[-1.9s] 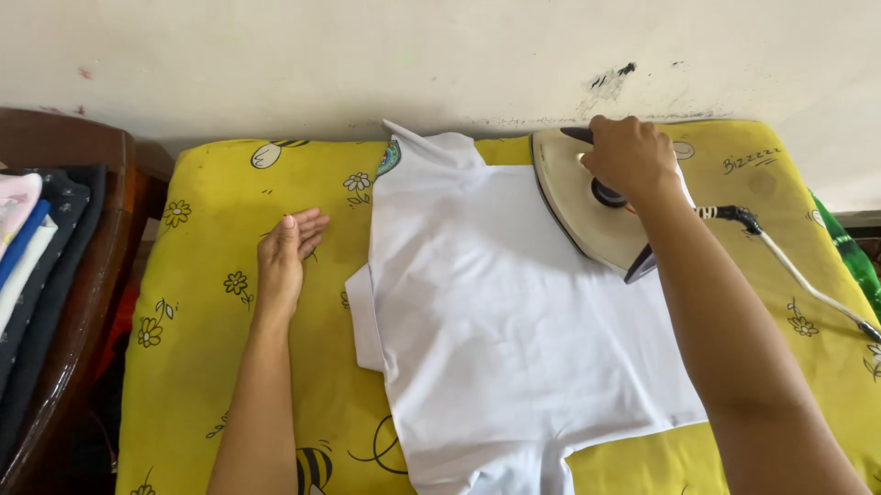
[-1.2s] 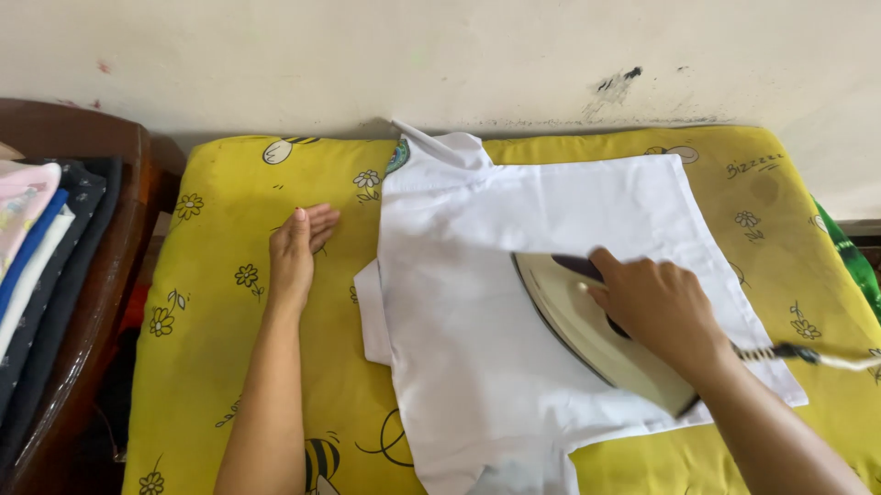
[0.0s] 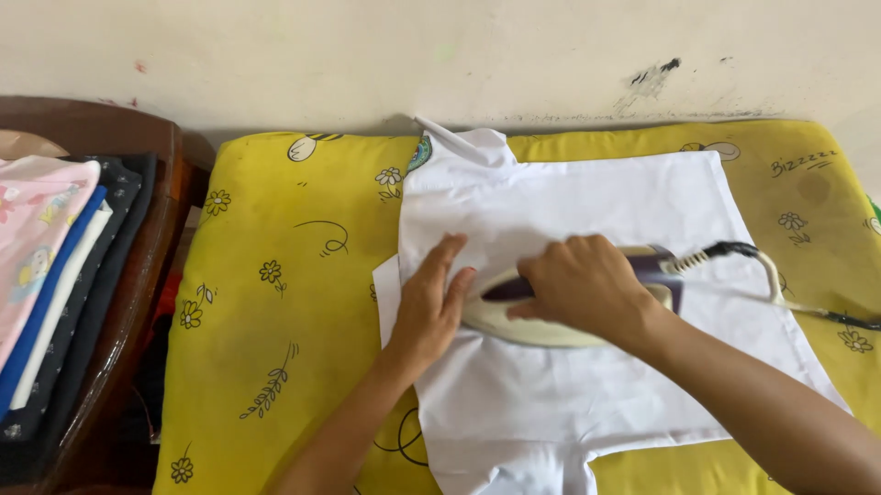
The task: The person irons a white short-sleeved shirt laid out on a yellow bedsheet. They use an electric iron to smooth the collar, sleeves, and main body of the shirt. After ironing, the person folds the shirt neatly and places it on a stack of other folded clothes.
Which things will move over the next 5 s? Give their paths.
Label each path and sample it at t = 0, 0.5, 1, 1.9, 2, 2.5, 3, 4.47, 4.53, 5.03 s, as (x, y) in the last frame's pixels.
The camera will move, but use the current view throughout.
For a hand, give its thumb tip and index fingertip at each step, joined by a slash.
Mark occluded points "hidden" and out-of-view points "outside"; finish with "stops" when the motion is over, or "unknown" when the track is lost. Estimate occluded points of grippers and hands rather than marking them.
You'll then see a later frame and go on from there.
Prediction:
cream and purple electric iron: (571, 296) (662, 216) (714, 398) outside outside outside outside outside outside (805, 322)
white short-sleeved shirt: (578, 313) (578, 313) (578, 313) (578, 313) (583, 302) (584, 263) (576, 261) stops
left hand: (470, 269)/(465, 236) (495, 308)/(469, 255) (494, 309)/(470, 255) (466, 474)/(478, 453) (483, 489)/(501, 457) (415, 256)/(430, 268) (437, 330)/(411, 290) (584, 403)/(590, 334) (583, 404)/(589, 335) (426, 381)/(411, 366)
right hand: (520, 316)/(541, 284) (598, 210)/(644, 194) (641, 430)/(674, 397) (816, 438)/(775, 387) (825, 423)/(792, 383) (772, 261)/(786, 244) (753, 270)/(766, 254) (703, 324)/(714, 272) (709, 315)/(721, 266) unknown

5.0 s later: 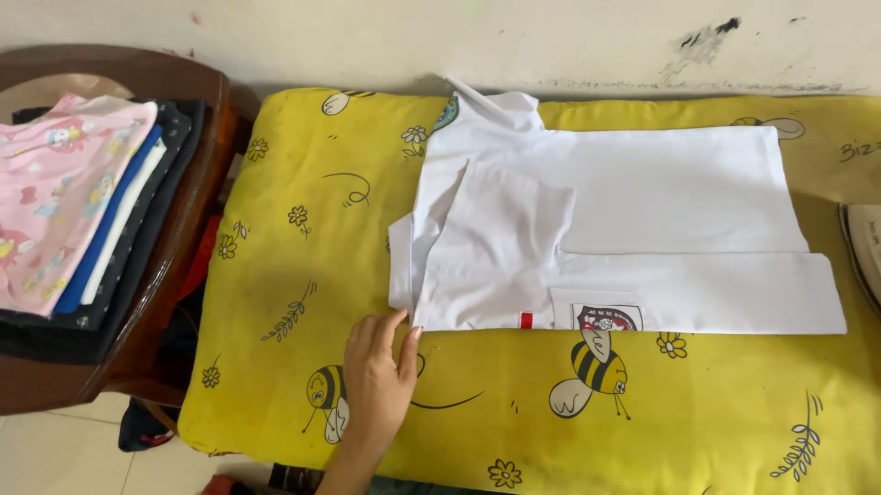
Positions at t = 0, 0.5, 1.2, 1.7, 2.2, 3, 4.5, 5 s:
cream and purple electric iron: (831, 314) (701, 329) (551, 311) (508, 300) (512, 305) (683, 317) outside outside
left hand: (423, 331)/(410, 315) (427, 325)/(410, 335) (420, 316)/(406, 330) stops

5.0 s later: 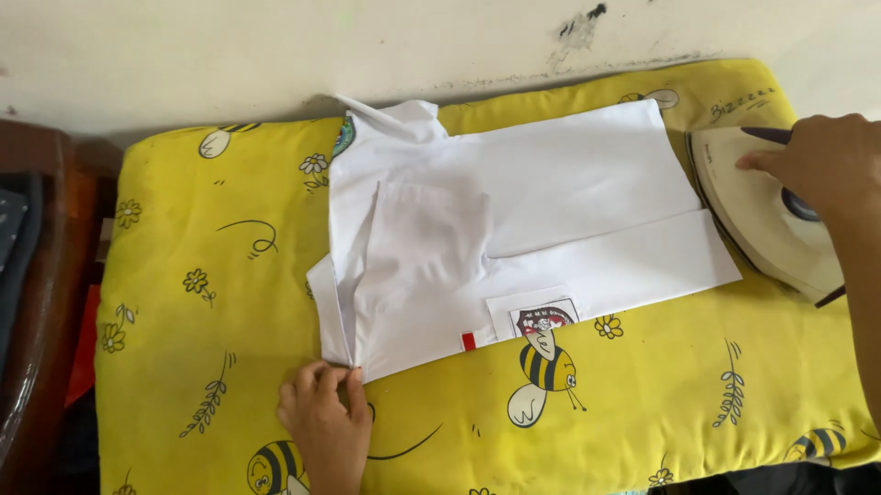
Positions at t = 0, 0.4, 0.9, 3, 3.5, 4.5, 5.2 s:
cream and purple electric iron: (774, 206) (763, 205) (763, 205) (776, 195) (775, 150) stops
white short-sleeved shirt: (512, 234) (519, 231) (522, 237) (519, 238) (524, 238) (528, 271) (533, 272)
left hand: (357, 371)/(348, 379) (412, 336)/(403, 311) (357, 277)/(407, 274) (361, 173)/(315, 139) (393, 147)/(368, 144) (416, 309)/(408, 258) (381, 315)/(382, 285)
right hand: (738, 164)/(816, 161) (485, 223)/(494, 227) (526, 324)/(497, 330) (771, 136)/(790, 136) (650, 132)/(603, 101) (706, 193)/(677, 189) (440, 281)/(407, 268)

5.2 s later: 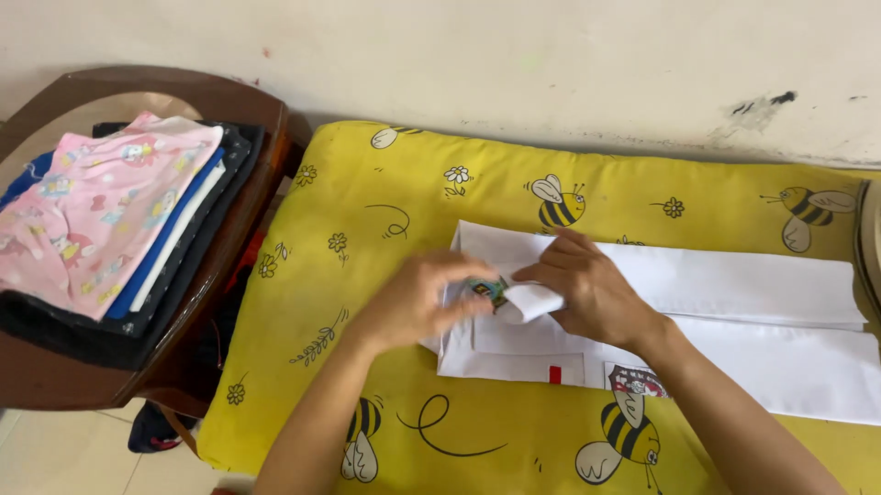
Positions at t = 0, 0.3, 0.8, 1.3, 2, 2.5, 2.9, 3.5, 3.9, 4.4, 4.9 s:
white short-sleeved shirt: (640, 319) (628, 320) (626, 318) (638, 316) (628, 317) (627, 314) (629, 313) (640, 316) (647, 317) (635, 316) (620, 317)
left hand: (496, 306)/(500, 283) (462, 241)/(475, 213) (461, 238)/(459, 231) (457, 238)/(454, 235) (461, 224)/(493, 199) (588, 291)/(578, 227) (582, 303)/(579, 243) (517, 215)/(491, 222) (472, 223)/(475, 222) (449, 231)/(467, 214) (450, 235)/(464, 225)
right hand: (544, 300)/(520, 278) (563, 295)/(550, 287) (600, 231)/(612, 228) (579, 319)/(574, 297) (796, 318)/(775, 295) (815, 311)/(814, 311) (834, 326)/(806, 319) (687, 287)/(701, 235) (508, 274)/(531, 227) (487, 352)/(505, 319) (508, 375)/(498, 367)

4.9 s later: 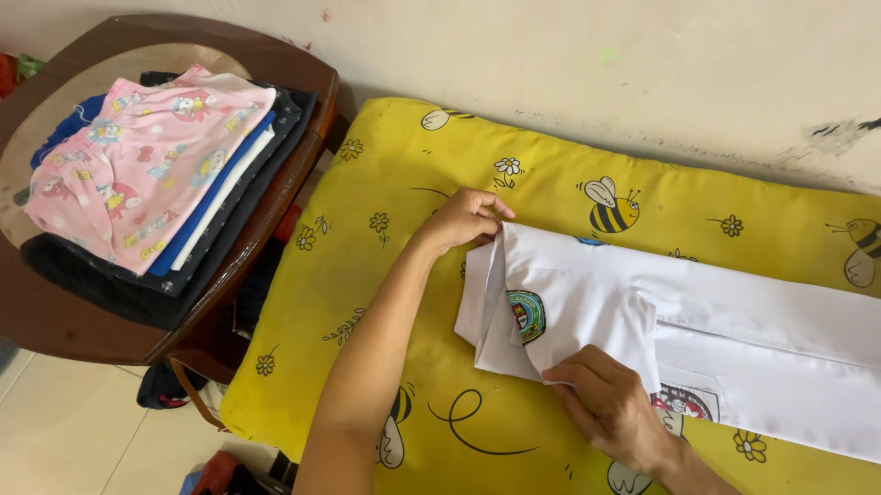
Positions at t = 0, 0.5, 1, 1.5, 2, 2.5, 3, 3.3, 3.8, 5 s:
cream and purple electric iron: outside outside outside outside outside outside outside outside (835, 284) (690, 266)
white short-sleeved shirt: (674, 337) (698, 338) (674, 332) (676, 331) (676, 335) stops
left hand: (497, 230)/(512, 221) (552, 223)/(572, 204) (635, 308)/(639, 298) (636, 302)/(636, 303) (648, 309)/(634, 313) (633, 299)/(621, 246) (603, 224)/(565, 239) (604, 234)/(570, 247) (604, 241)/(576, 241) (510, 232)/(514, 221)
right hand: (557, 384)/(547, 375) (743, 339)/(728, 319) outside/(859, 339) outside outside (770, 318)/(814, 289) outside (812, 319)/outside (689, 275)/(725, 239) (606, 260)/(650, 226)

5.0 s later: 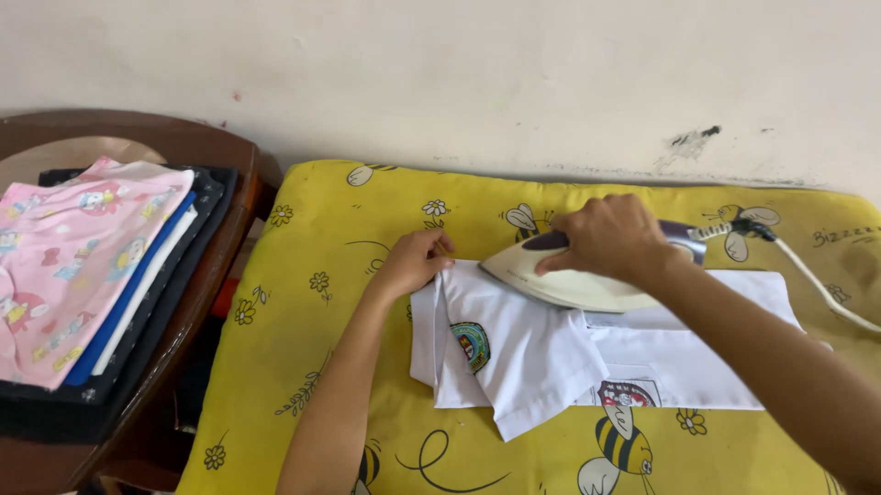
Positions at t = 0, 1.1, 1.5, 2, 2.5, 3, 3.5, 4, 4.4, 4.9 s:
cream and purple electric iron: (592, 268) (519, 268) (580, 271) (798, 274) (838, 270) stops
left hand: (450, 264)/(451, 253) (418, 219)/(417, 209) (458, 261)/(450, 236) (461, 263)/(448, 229) (463, 263)/(450, 226) (527, 307)/(488, 310) (490, 275)/(497, 275) (472, 325)/(485, 321) (502, 381)/(503, 382) (480, 287)/(450, 235)
right hand: (536, 275)/(567, 238) (480, 274)/(507, 241) (527, 276)/(556, 244) (725, 277)/(762, 243) (671, 319)/(684, 281) (522, 404)/(525, 407) (605, 269)/(596, 271) (644, 351)/(583, 346) (583, 330)/(574, 326) (565, 278)/(566, 254)

